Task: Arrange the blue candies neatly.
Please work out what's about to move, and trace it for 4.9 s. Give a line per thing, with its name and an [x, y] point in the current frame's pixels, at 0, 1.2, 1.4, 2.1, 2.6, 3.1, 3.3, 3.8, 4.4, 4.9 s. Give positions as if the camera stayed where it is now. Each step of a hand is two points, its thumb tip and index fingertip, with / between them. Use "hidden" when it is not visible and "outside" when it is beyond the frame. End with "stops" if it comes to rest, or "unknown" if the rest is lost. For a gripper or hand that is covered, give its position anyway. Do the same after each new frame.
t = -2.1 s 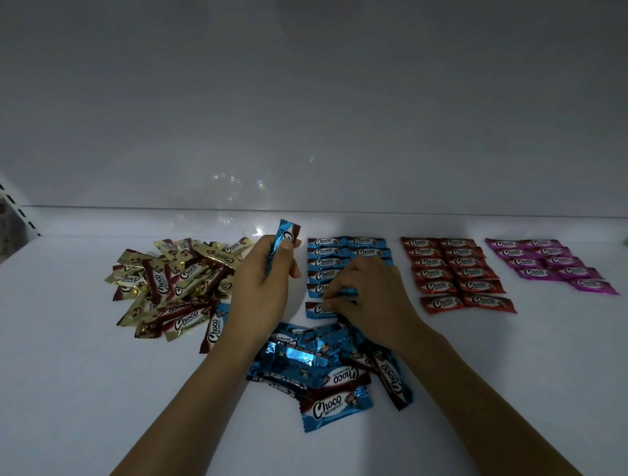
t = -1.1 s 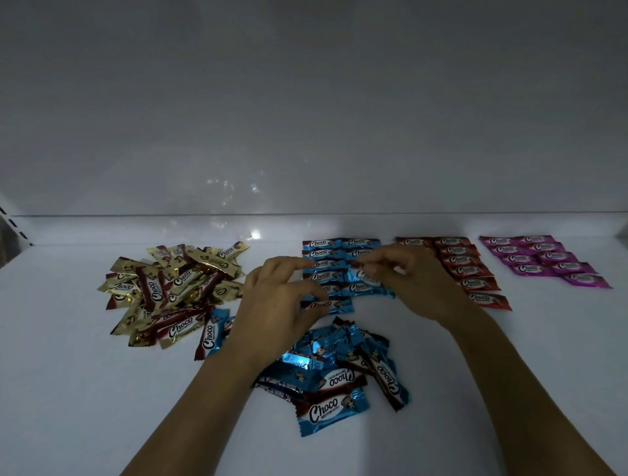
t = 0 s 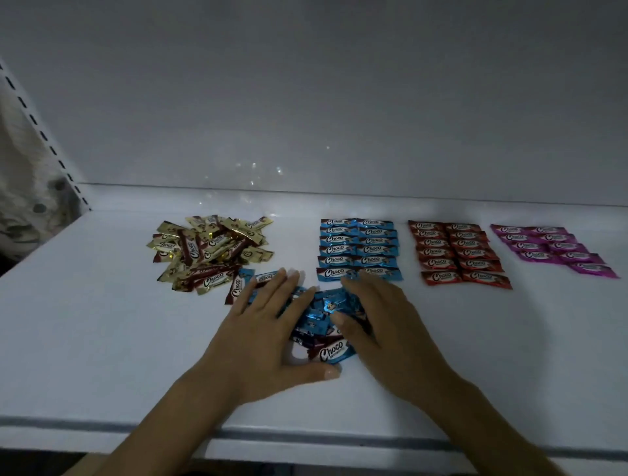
bunch of blue Choco candies: [319, 316] [310, 325] [306, 325] [316, 317] [304, 312] [292, 299] [286, 291] [274, 286] [237, 262] [197, 257]
left hand: [336, 366]/[314, 289] [332, 371]/[320, 273] [325, 370]/[317, 279] [320, 333]/[327, 292] [313, 326]/[311, 282] [303, 308]/[303, 288] [297, 299]/[297, 286] [288, 290]/[292, 269] [247, 260]/[247, 257] [211, 251]/[207, 252]
right hand: [339, 313]/[341, 277] [306, 312]/[316, 288] [302, 309]/[308, 289] [306, 314]/[327, 272] [300, 282]/[305, 265] [308, 292]/[306, 278] [329, 284]/[313, 281] [293, 309]/[295, 296] [227, 361]/[256, 294] [242, 377]/[269, 297]

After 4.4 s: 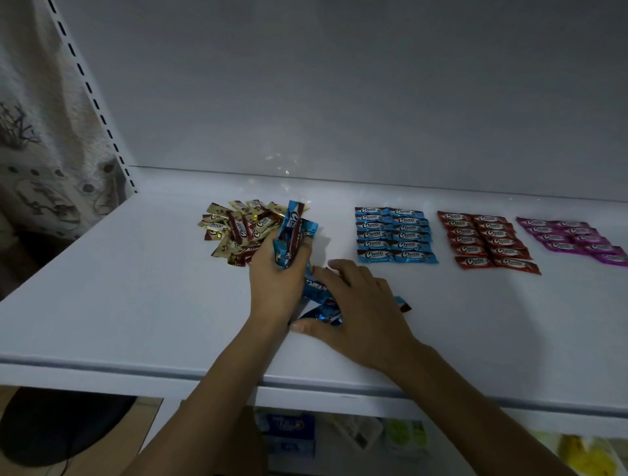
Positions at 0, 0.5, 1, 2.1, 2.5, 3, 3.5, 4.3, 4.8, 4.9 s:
bunch of blue Choco candies: [292, 238] [258, 232] [290, 216] [328, 236] [328, 234] [335, 235] [382, 269] [363, 260] [367, 261] [370, 262]
blue Choco candy: hidden hidden hidden [397, 291] [386, 285] [377, 265] [384, 264] [401, 260] stops
blue Choco candy: hidden hidden hidden hidden hidden hidden [399, 282] [437, 295] [410, 268] [411, 268]
small bunch of blue Choco candies: [322, 300] [320, 300] hidden [286, 288] stops
left hand: [305, 236]/[303, 233] [273, 226]/[271, 227] [313, 209]/[319, 219] [339, 240]/[341, 246] [338, 237]/[342, 234] [347, 237]/[350, 239] [380, 288]/[387, 243] [368, 268]/[366, 239] [373, 268]/[369, 239] [377, 270]/[374, 239]
right hand: [294, 322]/[308, 269] [311, 335]/[320, 272] [316, 272]/[340, 215] [409, 276]/[404, 261] [395, 300]/[382, 292] [381, 289]/[373, 274] [403, 273]/[401, 272] [418, 288]/[431, 279] [412, 271]/[407, 266] [413, 272]/[405, 263]

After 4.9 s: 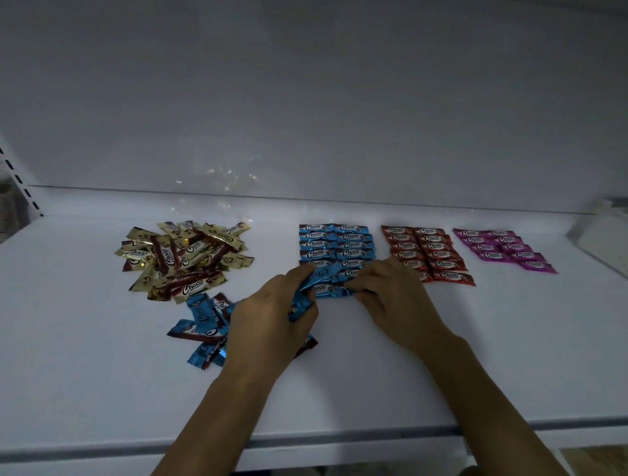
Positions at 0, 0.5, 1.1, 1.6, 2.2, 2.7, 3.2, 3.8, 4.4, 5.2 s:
bunch of blue Choco candies: [307, 289] [318, 311] [290, 293] [288, 293] [290, 291] [274, 255] [260, 251] [296, 295] [303, 296] [292, 296]
blue Choco candy: hidden [346, 288] [332, 310] [350, 316] [322, 312] [334, 315] stops
blue Choco candy: hidden hidden hidden hidden hidden hidden [387, 270] [357, 301] [350, 281] [366, 301]
left hand: [314, 297]/[310, 263] [328, 322]/[324, 265] [302, 295]/[291, 255] [301, 295]/[292, 260] [304, 286]/[295, 256] [287, 245]/[292, 259] [272, 243]/[276, 247] [317, 286]/[310, 276] [331, 295]/[327, 279] [317, 289]/[306, 278]
right hand: [355, 293]/[348, 283] [356, 282]/[352, 295] [351, 289]/[356, 271] [348, 323]/[355, 318] [335, 328]/[330, 320] [312, 331]/[326, 284] [385, 271]/[380, 273] [368, 294]/[365, 285] [362, 284]/[364, 266] [361, 293]/[350, 287]

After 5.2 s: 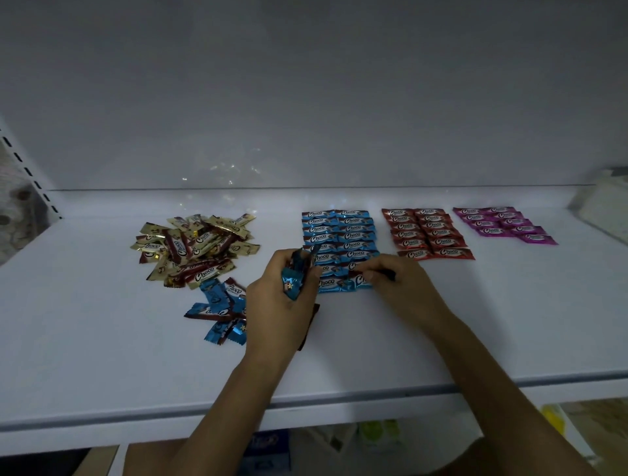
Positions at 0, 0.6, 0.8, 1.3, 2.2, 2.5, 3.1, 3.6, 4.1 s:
bunch of blue Choco candies: [296, 274] [303, 273] [303, 274] [310, 284] [273, 287] [299, 288] [296, 293] [301, 296] [286, 291]
blue Choco candy: hidden hidden hidden [351, 271] [335, 306] [334, 302] hidden hidden hidden
left hand: [320, 267]/[308, 257] [326, 267]/[313, 254] [327, 268]/[314, 256] [343, 283]/[332, 271] [290, 288]/[282, 267] [324, 282]/[321, 249] [328, 292]/[318, 294] [327, 283]/[325, 291] [324, 293]/[313, 281]
right hand: [363, 272]/[352, 266] [367, 271]/[363, 264] [363, 274]/[359, 265] [364, 270]/[364, 271] [348, 294]/[352, 283] [336, 295]/[349, 302] [349, 286]/[339, 283] [347, 295]/[341, 286] [353, 291]/[348, 273]

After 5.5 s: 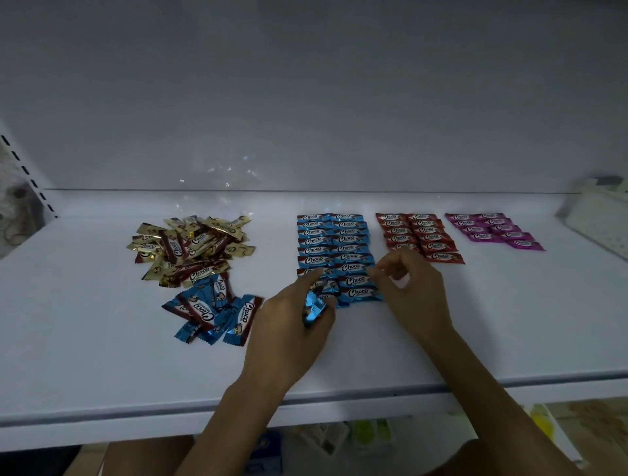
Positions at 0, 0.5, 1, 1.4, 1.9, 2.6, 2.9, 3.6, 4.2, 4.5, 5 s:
bunch of blue Choco candies: [315, 305] [294, 301] [283, 304] [272, 303] [263, 297] [277, 285] [276, 285] [298, 322] hidden hidden hidden
blue Choco candy: hidden [340, 287] [329, 287] [331, 288] [361, 324] [321, 324] [318, 322] [326, 318] [332, 315] [329, 314] hidden
blue Choco candy: hidden hidden hidden hidden hidden hidden [295, 306] [361, 302] [387, 300] [366, 308] hidden
blue Choco candy: hidden hidden hidden hidden hidden hidden hidden hidden [316, 350] [318, 345] [330, 336]
left hand: [327, 299]/[323, 266] [316, 292]/[333, 293] [313, 296]/[322, 283] [301, 291]/[316, 281] [286, 281]/[297, 275] [284, 281]/[290, 259] [294, 274]/[308, 261] [345, 307]/[348, 312] [321, 358]/[323, 326] [320, 354]/[326, 319] [337, 342]/[328, 274]
right hand: [369, 268]/[378, 270] [344, 280]/[344, 300] [353, 289]/[347, 288] [341, 295]/[347, 272] [351, 289]/[334, 298] [341, 346]/[330, 336] [329, 318]/[323, 301] [378, 312]/[389, 289] [378, 307]/[379, 286] [364, 318]/[357, 295] [347, 328]/[341, 326]

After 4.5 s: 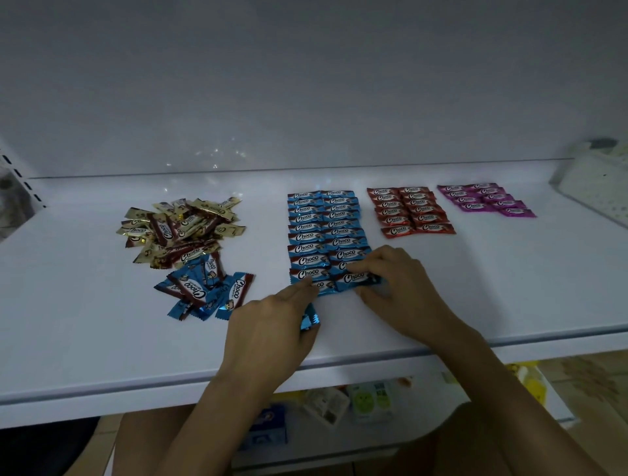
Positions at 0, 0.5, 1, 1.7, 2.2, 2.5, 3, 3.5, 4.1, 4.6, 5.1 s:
blue Choco candy: [309, 317] [319, 306] [324, 300] [322, 300] [321, 309] [315, 305] [316, 304] [316, 304] [316, 304] [316, 304] hidden
small bunch of blue Choco candies: [203, 287] [203, 287] [203, 287] [203, 287] [203, 287] [203, 287] [225, 293] [213, 297] [187, 278] [179, 229] [244, 231]
blue Choco candy: hidden hidden hidden hidden hidden hidden hidden hidden hidden [191, 228] [276, 199]
left hand: [311, 325]/[317, 292] [327, 312]/[314, 245] [310, 311]/[314, 291] [305, 312]/[304, 298] [295, 323]/[301, 306] [299, 322]/[296, 304] [257, 304]/[242, 265] [226, 310]/[230, 275] [180, 270]/[191, 250] [179, 228]/[184, 213] [233, 208]/[257, 210]
right hand: [354, 289]/[347, 267] [333, 296]/[329, 295] [348, 288]/[338, 283] [335, 296]/[342, 280] [326, 306]/[340, 298] [323, 302]/[345, 303] [241, 286]/[257, 298] [214, 272]/[210, 253] [203, 282]/[204, 261] [179, 243]/[175, 235] [278, 216]/[262, 219]

